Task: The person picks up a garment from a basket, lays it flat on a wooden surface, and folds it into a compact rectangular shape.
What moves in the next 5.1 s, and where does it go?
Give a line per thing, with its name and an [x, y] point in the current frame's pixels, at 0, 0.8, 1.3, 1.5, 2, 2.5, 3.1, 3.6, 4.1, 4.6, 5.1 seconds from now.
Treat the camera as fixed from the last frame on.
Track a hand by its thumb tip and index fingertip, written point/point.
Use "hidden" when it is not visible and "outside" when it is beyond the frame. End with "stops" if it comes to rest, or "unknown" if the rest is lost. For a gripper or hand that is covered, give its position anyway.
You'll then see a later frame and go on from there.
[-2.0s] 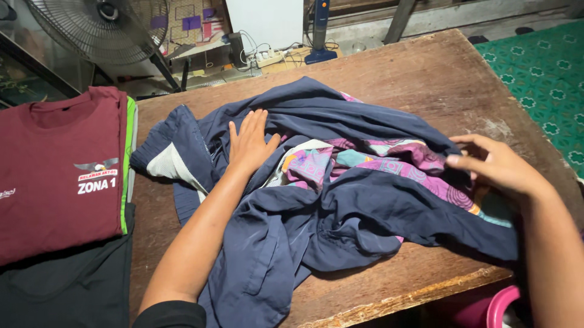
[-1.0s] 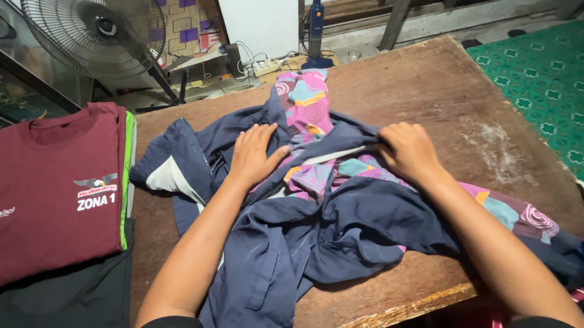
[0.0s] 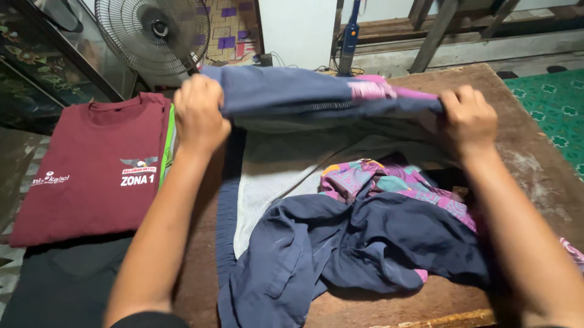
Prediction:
navy jacket with pink patterned panels: [342, 187] [342, 179] [342, 176] [342, 177] [336, 174] [342, 173] [343, 172] [343, 171] [344, 175] [342, 183] [349, 189]
left hand: [216, 109]/[218, 102] [244, 121]/[227, 112] [263, 134]/[248, 116] [265, 134]/[249, 117] [277, 141]/[260, 118] [271, 140]/[254, 117] [269, 141]/[254, 123] [268, 142]/[252, 122] [276, 166]/[258, 171] [264, 285]/[262, 261] [260, 279]/[278, 283]
right hand: [446, 105]/[449, 102] [397, 110]/[410, 95] [370, 127]/[379, 105] [378, 122]/[389, 100] [366, 123]/[370, 104] [463, 147]/[481, 148] [494, 145]/[497, 128] [394, 150]/[397, 128] [444, 192]/[451, 179] [433, 187]/[441, 177] [484, 204]/[479, 178]

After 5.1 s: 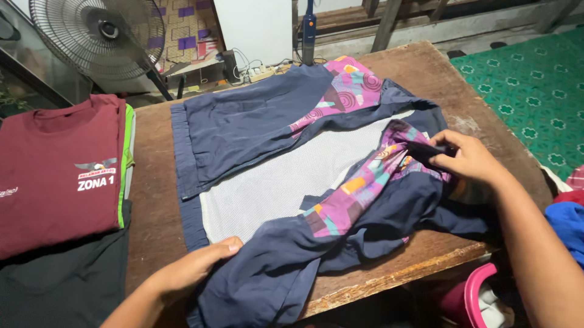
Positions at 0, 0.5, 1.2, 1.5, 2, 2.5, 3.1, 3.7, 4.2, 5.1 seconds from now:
left hand: [235, 252]/[255, 256] [209, 316]/[233, 273] [201, 182]/[197, 165] [215, 184]/[211, 176] [215, 188]/[207, 180] [207, 177]/[200, 178] [201, 182]/[200, 175] [156, 181]/[166, 174] [170, 201]/[167, 192] [179, 186]/[168, 177]
right hand: [438, 165]/[433, 143] [487, 154]/[475, 150] [458, 127]/[449, 123] [436, 128]/[428, 121] [393, 124]/[391, 105] [404, 120]/[412, 96] [428, 121]/[423, 115] [451, 125]/[433, 112] [395, 132]/[400, 123] [441, 140]/[441, 116]

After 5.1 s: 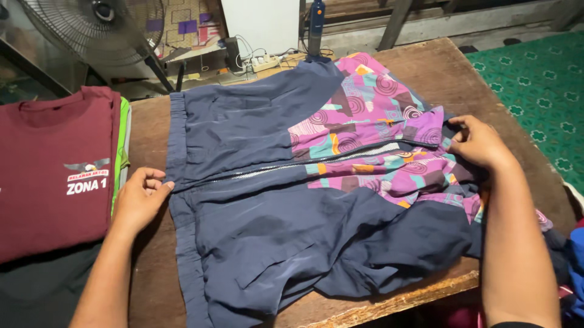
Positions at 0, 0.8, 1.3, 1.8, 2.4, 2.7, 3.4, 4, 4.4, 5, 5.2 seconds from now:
navy jacket with pink patterned panels: [315, 171] [314, 171] [310, 167] [310, 171] [321, 197] [322, 195] [322, 178] [313, 168] [317, 166] [313, 163] [314, 161]
left hand: [173, 187]/[162, 178] [236, 209]/[227, 172] [234, 208]/[226, 169] [235, 234]/[220, 213] outside/[208, 316] outside/[215, 305] [194, 209]/[198, 201] [217, 225]/[202, 209] [215, 217]/[193, 212] [289, 208]/[270, 198] [418, 259]/[374, 253]
right hand: [452, 145]/[454, 120] [443, 150]/[466, 118] outside/[578, 285] outside/[563, 311] [466, 311]/[469, 296] outside/[500, 311] [474, 144]/[454, 131] [458, 186]/[469, 187] [469, 158]/[471, 157] [461, 166]/[464, 167] [462, 164]/[466, 166]

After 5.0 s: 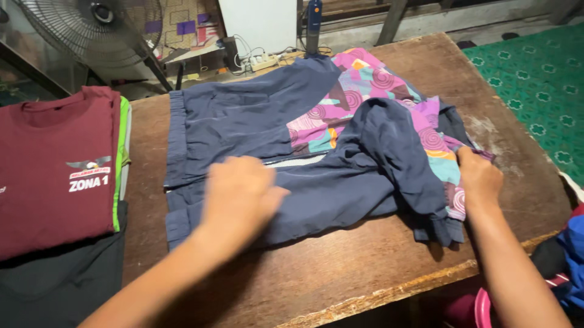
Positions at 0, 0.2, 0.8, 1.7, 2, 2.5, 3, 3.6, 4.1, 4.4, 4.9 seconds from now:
left hand: [283, 197]/[264, 188] [412, 247]/[370, 243] [278, 194]/[289, 185] [145, 207]/[148, 180] [161, 220]/[163, 180] [245, 250]/[234, 193] [227, 229]/[212, 202] [223, 223]/[217, 193] [232, 221]/[214, 170] [274, 248]/[271, 192] [262, 238]/[264, 227]
right hand: [457, 157]/[461, 158] [458, 155]/[463, 157] [445, 151]/[457, 158] [474, 173]/[472, 166] [460, 180]/[453, 168] [398, 186]/[409, 148] [408, 188]/[415, 165] [416, 177]/[422, 167] [398, 163]/[400, 134] [367, 204]/[368, 153] [403, 194]/[385, 176]

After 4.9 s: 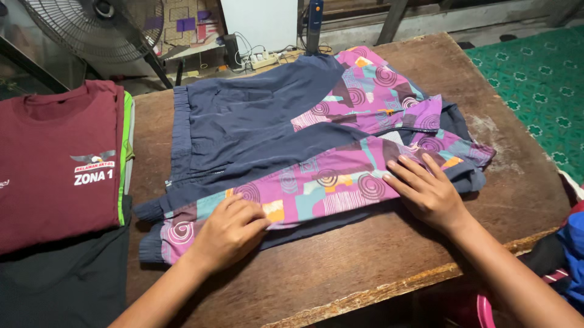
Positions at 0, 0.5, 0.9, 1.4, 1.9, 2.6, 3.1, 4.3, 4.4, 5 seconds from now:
left hand: [264, 234]/[267, 223] [215, 230]/[217, 230] [240, 230]/[224, 216] [292, 223]/[290, 178] [292, 226]/[289, 178] [291, 226]/[288, 179] [291, 226]/[289, 179] [289, 224]/[287, 177] [281, 209]/[278, 164] [208, 163]/[180, 154]
right hand: [404, 192]/[386, 173] [421, 196]/[407, 181] [402, 183]/[396, 168] [350, 195]/[349, 150] [396, 185]/[401, 145] unknown

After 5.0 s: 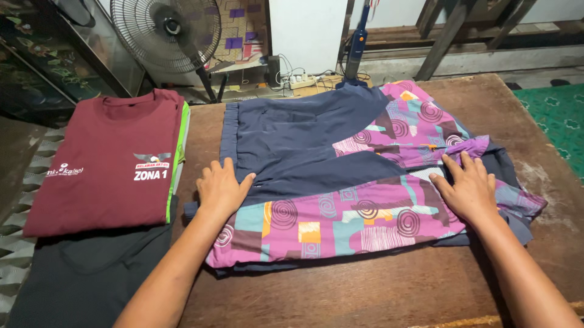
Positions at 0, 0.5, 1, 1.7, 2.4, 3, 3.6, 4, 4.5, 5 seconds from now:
navy jacket with pink patterned panels: [354, 173] [355, 179] [352, 182] [347, 188] [347, 193] [341, 191] [351, 210] [349, 211] [343, 214] [341, 211]
left hand: [252, 177]/[228, 165] [251, 189]/[228, 178] [251, 189]/[227, 180] [246, 182]/[222, 177] [253, 120]/[247, 115] [238, 118]/[235, 109] [224, 203]/[224, 190] [232, 197]/[224, 198] [454, 179]/[463, 172] [349, 91]/[345, 86]
right hand: [431, 177]/[445, 155] [437, 188]/[449, 165] [452, 178]/[458, 158] [450, 190]/[456, 175] [422, 105]/[435, 99] [436, 104]/[445, 102] [462, 188]/[472, 190] [462, 196]/[467, 198] [457, 199]/[457, 202] [457, 201]/[460, 206]

